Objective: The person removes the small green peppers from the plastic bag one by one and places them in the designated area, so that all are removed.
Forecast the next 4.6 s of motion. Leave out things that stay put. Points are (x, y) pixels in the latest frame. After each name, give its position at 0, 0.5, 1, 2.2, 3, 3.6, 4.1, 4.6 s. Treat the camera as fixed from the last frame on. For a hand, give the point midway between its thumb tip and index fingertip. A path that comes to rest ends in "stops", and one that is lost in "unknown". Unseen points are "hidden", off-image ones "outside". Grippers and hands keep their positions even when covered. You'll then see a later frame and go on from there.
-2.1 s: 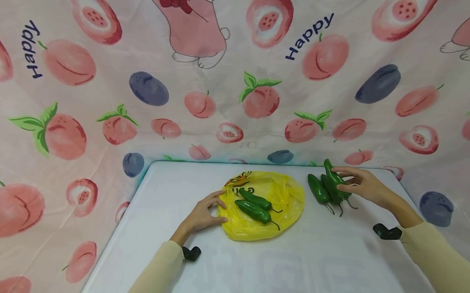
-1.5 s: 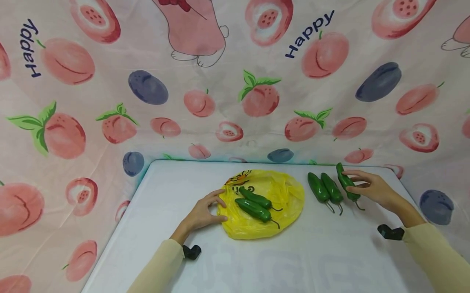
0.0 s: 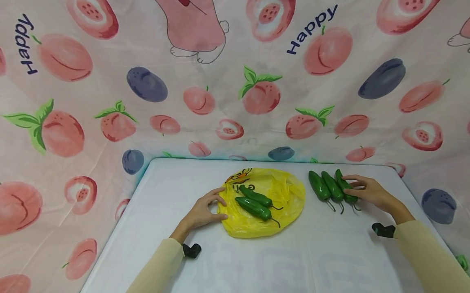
right hand: (343, 184) (343, 184) (344, 184) (340, 173) (313, 170) (287, 171) (267, 178) (257, 185)

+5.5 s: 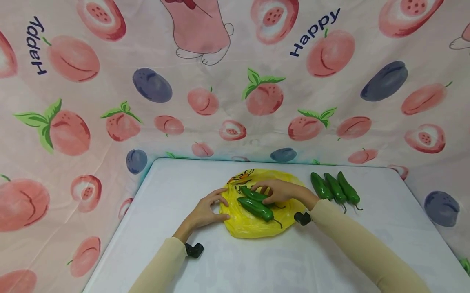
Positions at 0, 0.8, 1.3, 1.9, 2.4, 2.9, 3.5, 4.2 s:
green pepper: (256, 195) (256, 196) (256, 196) (265, 194) (277, 191) (294, 195) (314, 203) (325, 215)
right hand: (258, 197) (257, 197) (257, 198) (267, 196) (279, 194) (296, 197) (315, 204) (326, 215)

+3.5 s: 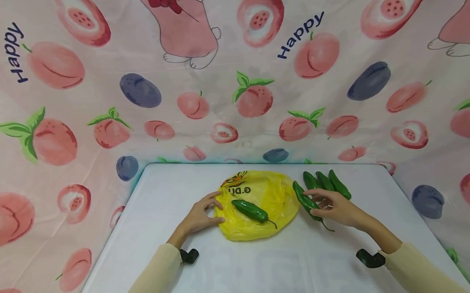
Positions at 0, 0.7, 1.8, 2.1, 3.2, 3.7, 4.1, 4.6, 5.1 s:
green pepper: (306, 202) (322, 212) (326, 217) stops
right hand: (308, 203) (318, 213) (320, 216) (320, 215) (319, 216) (321, 215) (324, 211) (317, 197) (302, 188)

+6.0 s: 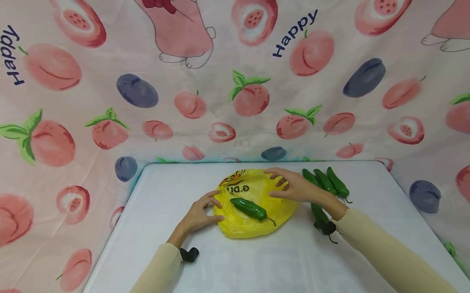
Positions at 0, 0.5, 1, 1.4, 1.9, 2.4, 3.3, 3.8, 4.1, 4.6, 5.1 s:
green pepper: (249, 208) (249, 208) (249, 208) (249, 208) (249, 208) (249, 208) (250, 207) (253, 199) (258, 197) (275, 193) (293, 191)
right hand: (267, 184) (255, 189) (249, 194) (245, 201) (245, 207) (245, 207) (246, 206) (249, 199) (254, 197) (272, 192) (291, 190)

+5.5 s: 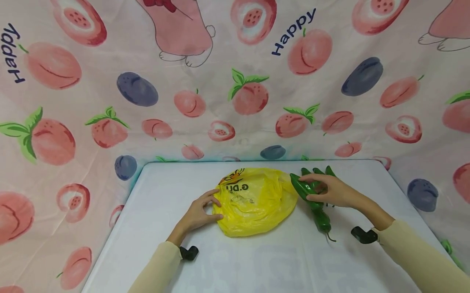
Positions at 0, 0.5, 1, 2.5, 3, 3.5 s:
green pepper: (306, 191) (324, 198) (335, 204) (339, 218) stops
right hand: (304, 190) (322, 193) (333, 198) (338, 211) stops

